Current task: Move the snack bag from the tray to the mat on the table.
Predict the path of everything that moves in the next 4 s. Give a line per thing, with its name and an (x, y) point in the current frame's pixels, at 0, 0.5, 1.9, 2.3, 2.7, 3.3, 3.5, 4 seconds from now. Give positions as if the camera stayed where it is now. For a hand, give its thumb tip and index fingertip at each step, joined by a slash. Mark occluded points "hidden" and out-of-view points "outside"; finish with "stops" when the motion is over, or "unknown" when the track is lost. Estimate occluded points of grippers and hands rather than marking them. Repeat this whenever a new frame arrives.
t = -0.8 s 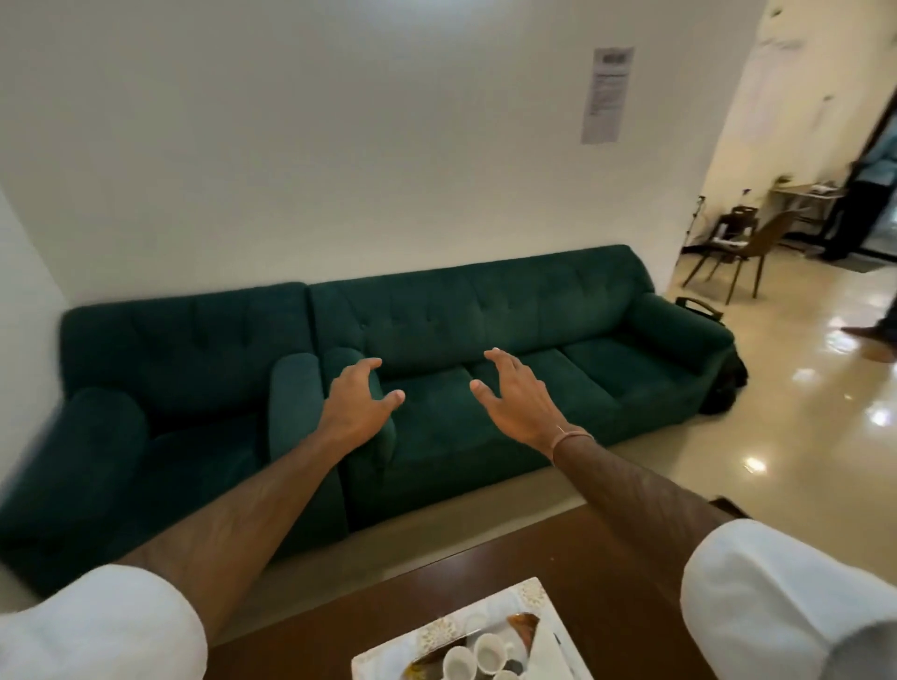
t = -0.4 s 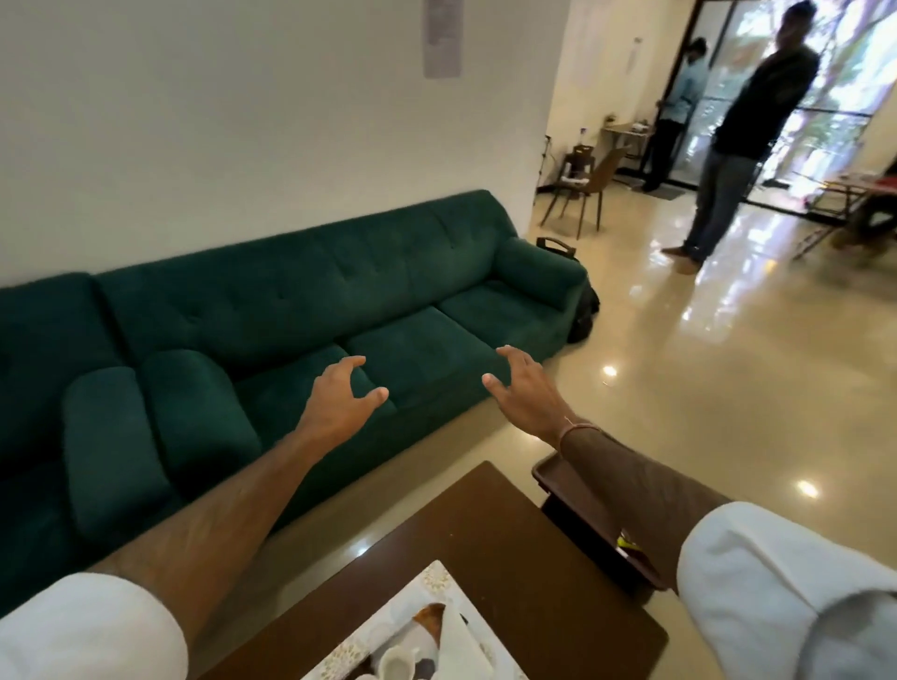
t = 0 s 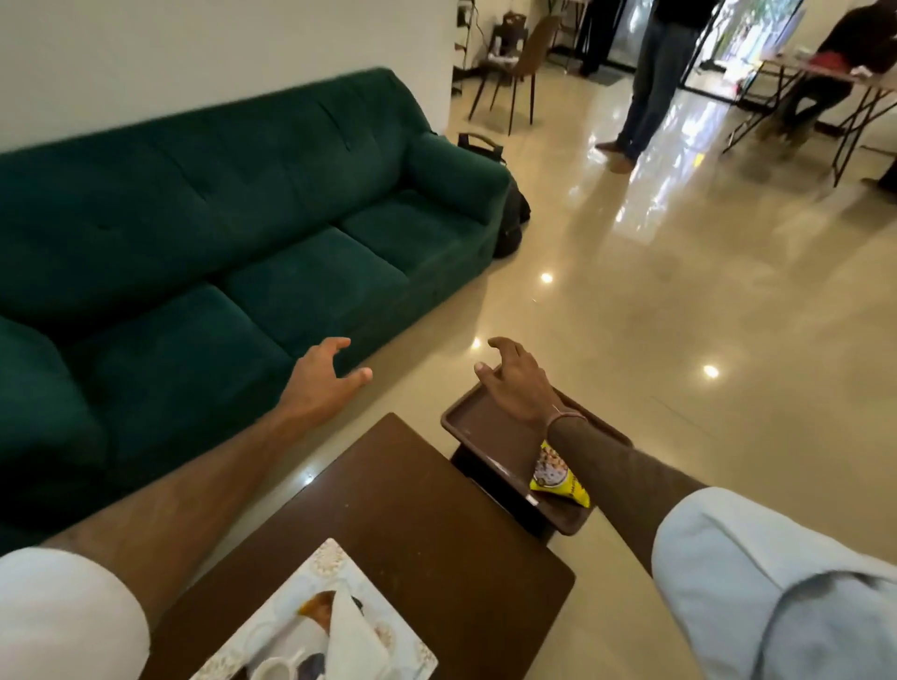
yellow ZOFF soya chunks bag: (558, 475) (558, 475) (530, 444) (432, 437) (320, 514) outside outside outside
yellow ZOFF soya chunks bag: hidden (572, 430) (570, 429) (506, 423) (425, 466) (334, 597) (341, 627) (337, 646)
left hand: (368, 373)/(346, 343) (512, 411)/(496, 397) (538, 442)/(534, 433) (449, 435)/(444, 435) (340, 520)/(333, 514) outside outside outside
right hand: (479, 365)/(490, 344) (572, 408)/(579, 401) (569, 432)/(566, 430) (508, 427)/(506, 418) (427, 467)/(426, 457) (339, 599)/(347, 579) (351, 638)/(354, 610) (340, 650)/(348, 631)

